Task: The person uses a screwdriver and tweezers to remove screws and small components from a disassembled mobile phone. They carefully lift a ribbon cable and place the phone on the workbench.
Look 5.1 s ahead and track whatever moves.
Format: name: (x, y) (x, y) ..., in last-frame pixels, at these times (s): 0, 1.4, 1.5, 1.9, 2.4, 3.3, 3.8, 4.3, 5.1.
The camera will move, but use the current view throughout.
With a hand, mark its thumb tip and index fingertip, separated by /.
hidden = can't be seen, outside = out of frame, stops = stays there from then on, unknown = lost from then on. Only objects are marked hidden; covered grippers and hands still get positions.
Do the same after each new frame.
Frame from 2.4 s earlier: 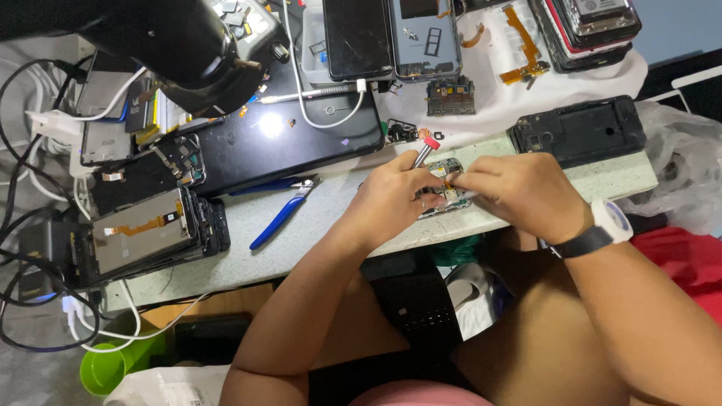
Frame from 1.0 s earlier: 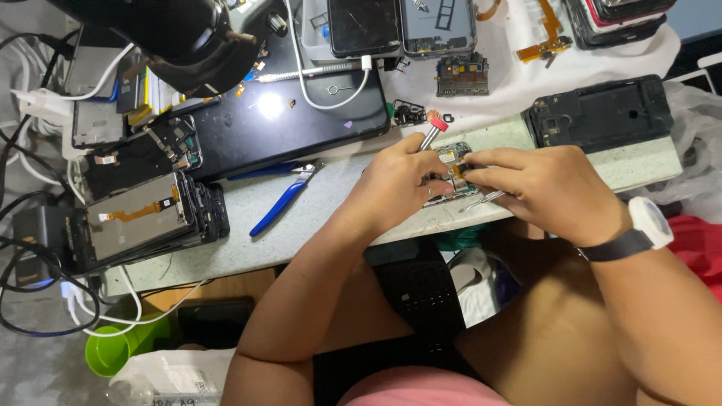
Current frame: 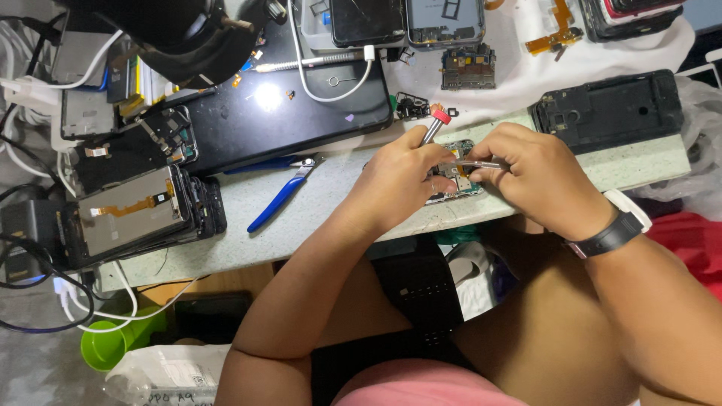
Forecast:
opened phone with exposed circuit board: (442, 178) (431, 178) (429, 178) (422, 180) (471, 178) (459, 156) (457, 159) (452, 165) (451, 168)
red-capped precision screwdriver: (430, 133) (405, 130) (405, 131) (388, 118) (405, 138) (391, 124) stops
slim metal tweezers: (479, 164) (503, 158) (496, 162) (493, 158) (553, 94) (541, 92) (540, 93) (522, 108) (510, 114)
left hand: (454, 192)/(448, 159) (439, 198)/(418, 141) (440, 200)/(418, 150) (429, 174)/(406, 148) (441, 174)/(432, 171) (430, 153)/(427, 152) (431, 151)/(426, 153) (429, 154)/(427, 153) (429, 143)/(430, 141)
right hand: (473, 177)/(477, 157) (479, 195)/(479, 151) (476, 198)/(469, 149) (472, 191)/(472, 172) (507, 117)/(500, 99) (496, 101)/(494, 90) (498, 103)/(493, 91) (487, 123)/(470, 106) (468, 139)/(460, 115)

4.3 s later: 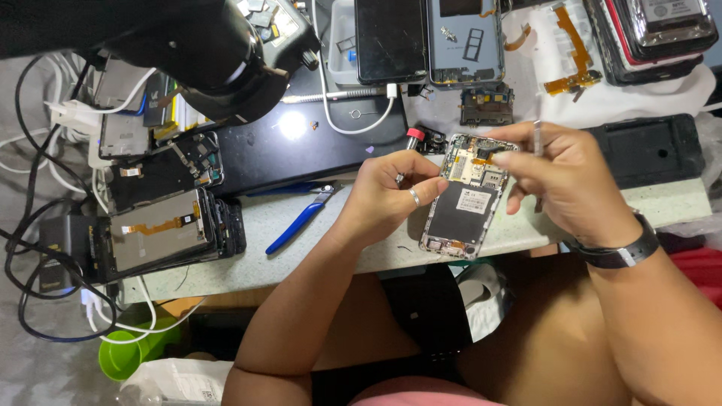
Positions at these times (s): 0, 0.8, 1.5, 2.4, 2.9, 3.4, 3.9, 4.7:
opened phone with exposed circuit board: (467, 197) (466, 199) (459, 191) (459, 189) (459, 187) (458, 189) (460, 188) (490, 207)
red-capped precision screwdriver: (407, 155) (410, 150) (402, 145) (401, 144) (401, 143) (401, 144) (403, 145) (378, 140)
slim metal tweezers: (538, 147) (526, 152) (535, 149) (536, 149) (536, 148) (533, 150) (535, 149) (521, 157)
left hand: (444, 185)/(443, 183) (445, 175)/(446, 172) (431, 160)/(437, 166) (430, 159)/(436, 165) (430, 161)/(436, 166) (429, 162)/(436, 165) (430, 163)/(436, 168) (398, 143)/(379, 97)
right hand: (502, 158)/(486, 141) (484, 173)/(476, 149) (499, 172)/(489, 152) (505, 168)/(495, 146) (504, 170)/(494, 145) (501, 170)/(493, 146) (504, 170)/(495, 145) (499, 167)/(481, 156)

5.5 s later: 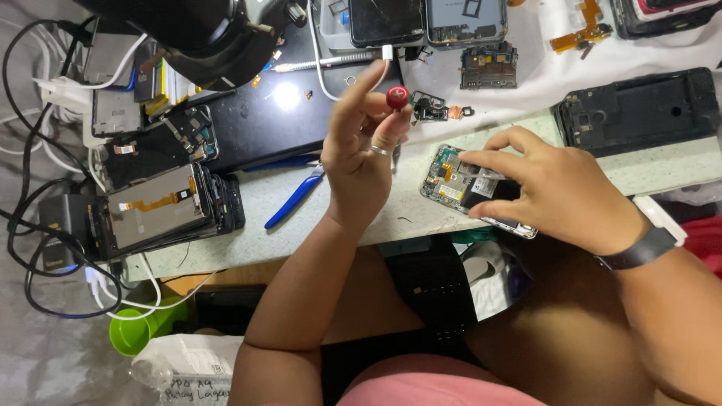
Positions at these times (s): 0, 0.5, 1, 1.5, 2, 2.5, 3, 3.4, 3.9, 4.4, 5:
red-capped precision screwdriver: (396, 118) (429, 133) (430, 135) (440, 134) (441, 128) (437, 130) (442, 134) (441, 137) (438, 130) (438, 138) (434, 135)
slim metal tweezers: (487, 176) (488, 190) stops
left hand: (404, 118)/(380, 75) (428, 128)/(420, 110) (430, 130)/(424, 112) (450, 149)/(450, 113) (447, 143)/(446, 101) (455, 144)/(443, 98) (451, 147)/(451, 103) (451, 149)/(448, 110) (450, 146)/(441, 103) (456, 146)/(450, 110) (458, 151)/(440, 105)

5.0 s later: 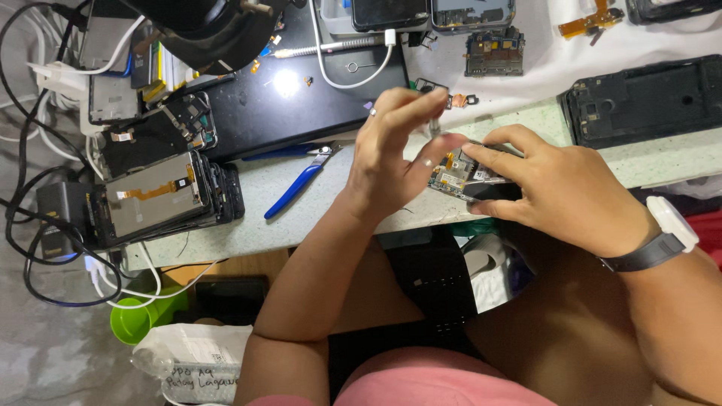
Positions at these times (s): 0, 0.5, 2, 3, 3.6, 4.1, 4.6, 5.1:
opened phone with exposed circuit board: (482, 177) (490, 183) (488, 182) (486, 177) (484, 176) (482, 172) (492, 157) (494, 157)
red-capped precision screwdriver: (434, 123) (434, 128) (429, 117) (413, 103) (410, 101) (415, 118) (429, 128) (442, 132)
slim metal tweezers: (491, 180) hidden (512, 127) (502, 123) (513, 117) (489, 168) (516, 167) (518, 166)
left hand: (459, 140)/(441, 92) (459, 137)/(444, 91) (448, 128)/(429, 81) (424, 109)/(371, 68) (419, 111)/(374, 65) (421, 126)/(402, 91) (435, 137)/(413, 103) (448, 144)/(435, 108)
right hand: (477, 212)/(468, 150) (500, 164)/(499, 124) (484, 145)/(479, 137) (474, 141)/(473, 140) (470, 137)/(470, 134) (472, 206)/(485, 143) (484, 190)/(510, 124) (484, 188)/(510, 125)

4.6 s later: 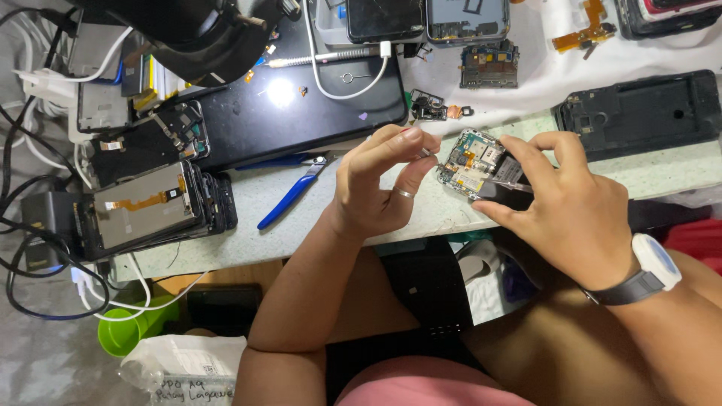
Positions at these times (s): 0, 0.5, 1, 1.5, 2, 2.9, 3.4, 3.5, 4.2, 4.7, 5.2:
opened phone with exposed circuit board: (490, 175) (492, 175) (492, 176) (492, 178) (492, 177) (494, 178) (494, 179) (493, 178) (492, 179) (481, 198) (481, 198)
red-capped precision screwdriver: (426, 151) (439, 153) (442, 153) (441, 153) (443, 156) (438, 151) (428, 147) (431, 146) (411, 135) (412, 160) (380, 175)
slim metal tweezers: (513, 186) (515, 185) (516, 184) (516, 185) (516, 184) (515, 182) (515, 182) (514, 181) (509, 177) (578, 137) (472, 134)
left hand: (432, 158)/(410, 128) (445, 164)/(433, 133) (444, 162)/(436, 134) (447, 163)/(433, 135) (448, 167)/(435, 140) (444, 160)/(432, 130) (443, 157)/(426, 120) (444, 159)/(428, 120) (428, 139)/(405, 95) (400, 174)/(418, 156) (381, 184)/(391, 169)
right hand: (481, 208)/(507, 142) (481, 206)/(507, 143) (480, 206)/(506, 144) (481, 209)/(505, 145) (479, 207)/(506, 145) (481, 208)/(507, 145) (481, 208)/(507, 146) (480, 208)/(506, 146) (476, 210)/(496, 144) (569, 111)/(539, 102) (480, 117)/(483, 76)

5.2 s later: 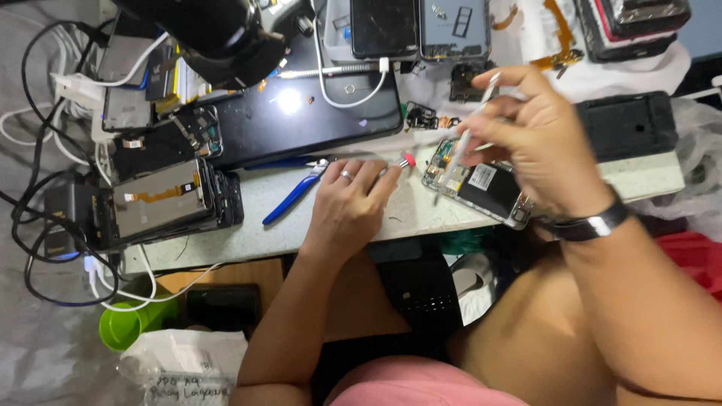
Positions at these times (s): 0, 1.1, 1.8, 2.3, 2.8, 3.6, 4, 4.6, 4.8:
red-capped precision screwdriver: (384, 173) (371, 181) stops
slim metal tweezers: (468, 133) (365, 167) (354, 180) (354, 180) (354, 180) (354, 180) (362, 175) (371, 169) (369, 170)
silver craft knife: (329, 71) (329, 71) (329, 71) (329, 71) (329, 71) (326, 77) (322, 79) (309, 79) (309, 79)
left hand: (385, 180)/(394, 165) (327, 198)/(336, 183) (301, 194)/(301, 187) (289, 112)/(285, 105) (294, 145)/(295, 137) (292, 87)/(295, 90) (286, 89)/(292, 94) (350, 176)/(355, 172) (350, 174)/(355, 166)
right hand: (475, 118)/(478, 83) (400, 182)/(400, 171) (371, 211)/(383, 206) (478, 109)/(483, 105) (437, 133)/(441, 130) (406, 157)/(401, 149) (394, 172)/(388, 159) (387, 175)/(386, 168) (388, 176)/(385, 169)

